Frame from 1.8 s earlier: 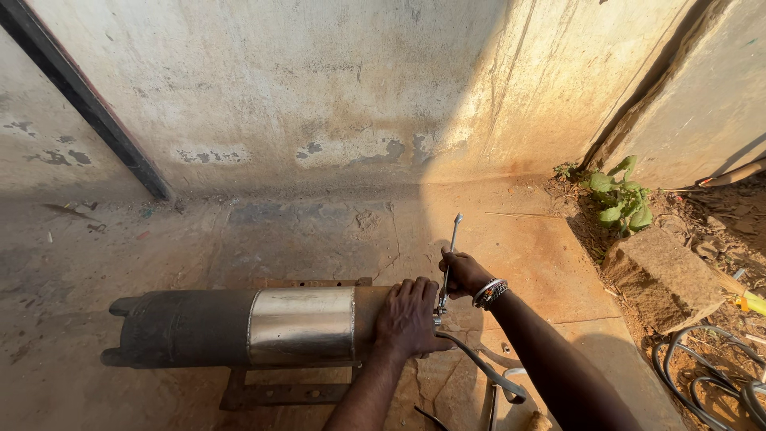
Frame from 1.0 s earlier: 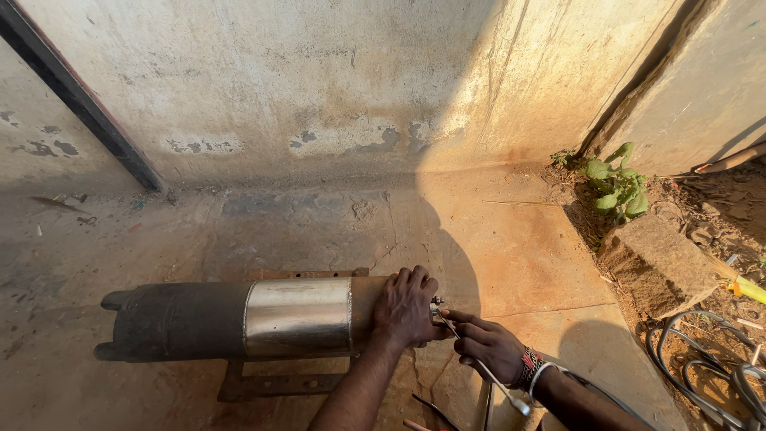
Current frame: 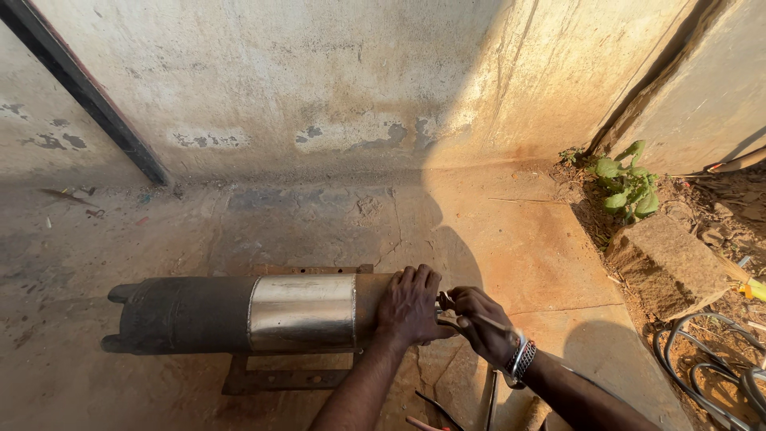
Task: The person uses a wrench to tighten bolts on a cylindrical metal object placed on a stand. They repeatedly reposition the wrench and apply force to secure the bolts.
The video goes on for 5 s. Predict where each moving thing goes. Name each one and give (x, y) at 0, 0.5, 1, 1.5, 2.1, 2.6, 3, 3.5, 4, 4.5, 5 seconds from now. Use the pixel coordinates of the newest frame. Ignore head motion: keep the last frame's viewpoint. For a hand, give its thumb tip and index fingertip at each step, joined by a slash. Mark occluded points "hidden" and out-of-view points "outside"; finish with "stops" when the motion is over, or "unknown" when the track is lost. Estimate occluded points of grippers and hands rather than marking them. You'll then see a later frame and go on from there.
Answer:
steel combination wrench: (481, 323) (461, 244) (442, 264) (495, 329) (444, 263) (469, 340) (466, 243) (444, 261) (484, 273) (470, 274) (469, 241)
left hand: (448, 334)/(431, 275) (452, 336)/(433, 277) (453, 338)/(434, 266) (450, 333)/(431, 286) (454, 333)/(433, 291) (451, 334)/(430, 297) (451, 336)/(429, 298) (452, 336)/(431, 298) (452, 335)/(430, 297) (451, 332)/(430, 299) (449, 307)/(432, 299)
right hand: (454, 318)/(452, 312) (453, 240)/(453, 256) (434, 253)/(440, 270) (470, 311)/(467, 311) (436, 249)/(438, 264) (451, 314)/(452, 313) (463, 238)/(458, 254) (438, 250)/(436, 264) (470, 275)/(466, 285) (456, 277)/(451, 287) (464, 230)/(461, 244)

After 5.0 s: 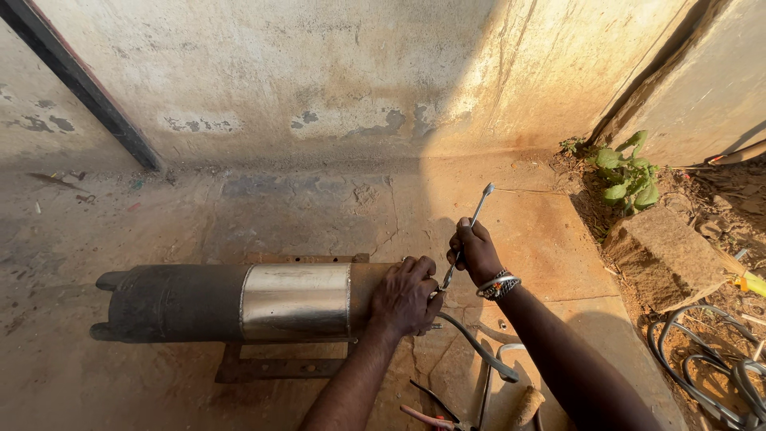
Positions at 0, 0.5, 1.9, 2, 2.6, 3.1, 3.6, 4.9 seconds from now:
steel combination wrench: (467, 233) (436, 257) (439, 254) (456, 239) (461, 230) (442, 248) (440, 245) (486, 335)
right hand: (462, 222)/(458, 236) (426, 239)/(426, 250) (428, 231)/(434, 241) (447, 240)/(446, 250) (459, 202)/(462, 214) (430, 223)/(435, 236) (425, 223)/(428, 230) (474, 326)/(473, 327)

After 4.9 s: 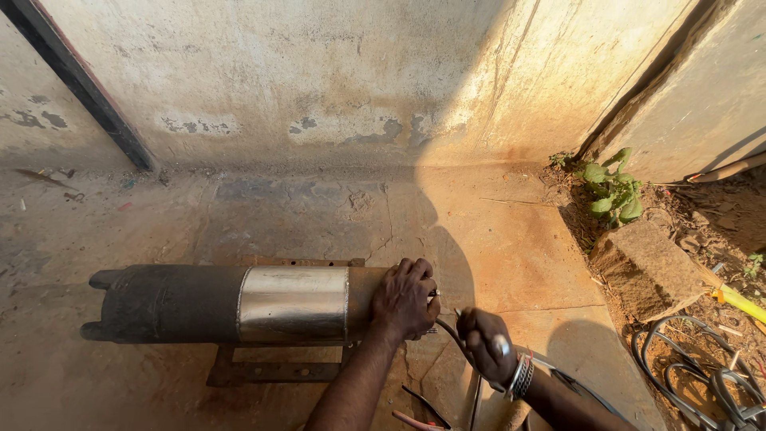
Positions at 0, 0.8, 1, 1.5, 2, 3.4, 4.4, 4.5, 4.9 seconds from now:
steel combination wrench: (481, 336) (518, 319) (536, 355) (534, 340) (488, 416) (462, 410) (456, 407) (456, 405) (461, 414)
left hand: (436, 301)/(427, 288) (432, 297)/(433, 288) (433, 292)/(435, 279) (433, 317)/(431, 284) (433, 299)/(429, 285) (430, 290)/(430, 288) (429, 295)/(431, 301) (431, 295)/(433, 299) (436, 305)/(430, 278)
right hand: (470, 327)/(469, 329) (500, 294)/(505, 310) (517, 326)/(520, 343) (515, 312)/(522, 328) (465, 406)/(475, 418) (447, 413)/(461, 416) (446, 414)/(454, 411) (446, 415)/(455, 412) (454, 419)/(461, 418)

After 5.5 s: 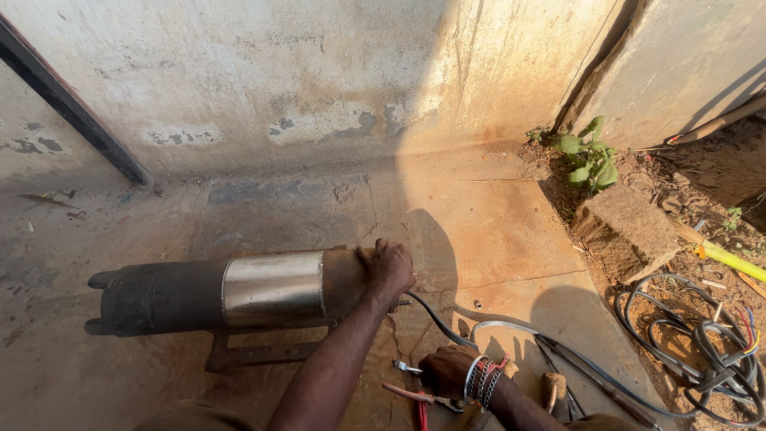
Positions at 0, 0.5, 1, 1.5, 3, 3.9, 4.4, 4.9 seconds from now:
steel combination wrench: (436, 376) (437, 374) (437, 374) (438, 377) (421, 289) (459, 280) (428, 292) (422, 254)
cylindrical pump motor with steel band: (248, 291) (248, 291) (248, 291) (248, 291) (253, 283) (245, 291) (232, 288) (232, 288)
small steel nut: (408, 270) (408, 269) (412, 266) (411, 266) (463, 299) stops
left hand: (400, 264)/(404, 266) (399, 279)/(401, 272) (399, 278)/(403, 267) (399, 272)/(405, 264) (404, 295)/(404, 253) (423, 234)/(407, 203) (421, 246)/(423, 240) (379, 217)/(387, 228)
right hand: (426, 381)/(437, 380) (428, 378)/(438, 379) (430, 381)/(439, 380) (431, 384)/(438, 382) (408, 264)/(399, 260) (522, 249)/(473, 264) (421, 234)/(419, 246) (481, 265)/(424, 249)

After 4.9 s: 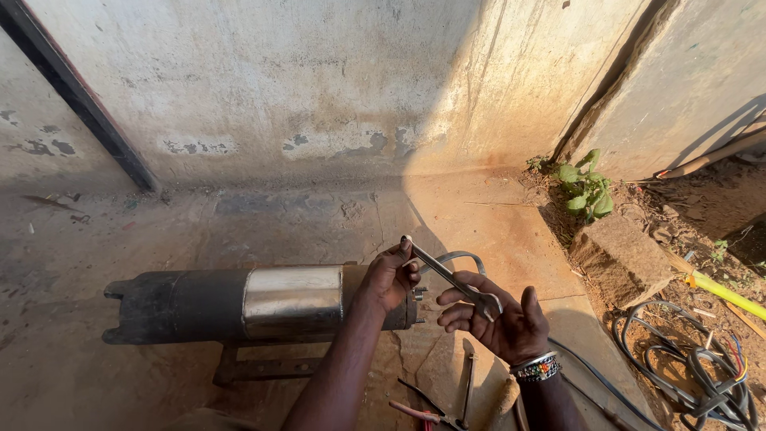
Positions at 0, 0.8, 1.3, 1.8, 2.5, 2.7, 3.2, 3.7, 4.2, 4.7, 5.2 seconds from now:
steel combination wrench: (451, 279) (473, 264) (448, 244) (428, 254) (429, 253) (435, 258) (440, 276) (442, 291) (442, 346) (455, 262) (426, 345)
left hand: (406, 241)/(413, 251) (396, 269)/(385, 272) (388, 270)/(379, 272) (390, 271)/(380, 272) (435, 298)/(417, 283) (438, 296)/(419, 286) (445, 307)/(421, 288) (421, 340)/(408, 274) (408, 346)/(408, 271) stops
right hand: (517, 292)/(455, 275) (480, 240)/(472, 263) (443, 216)/(450, 238) (428, 233)/(427, 253) (509, 169)/(473, 167) (477, 181)/(411, 169) (478, 227)/(403, 212) (454, 255)/(458, 291) (433, 393)/(447, 371) (470, 219)/(468, 248) (409, 353)/(431, 354)

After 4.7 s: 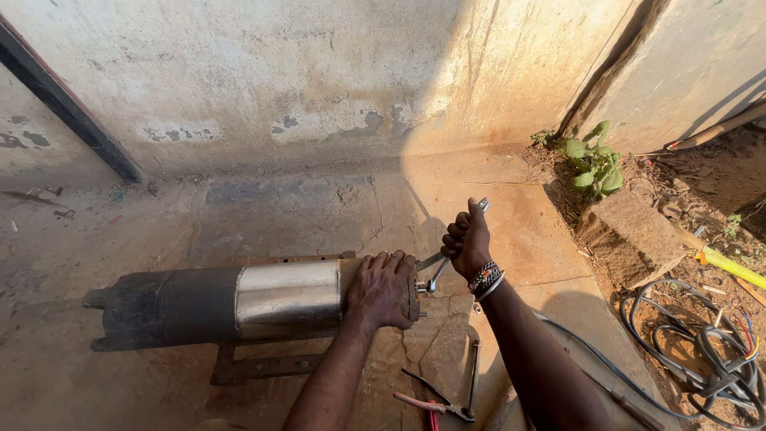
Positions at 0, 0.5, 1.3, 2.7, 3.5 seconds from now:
steel combination wrench: (457, 245) (429, 336) (432, 320) (436, 330) (437, 321)
right hand: (473, 199)/(472, 231) (411, 345)/(434, 345) (426, 311)/(441, 321) (420, 338)/(444, 342) (417, 332)/(438, 339)

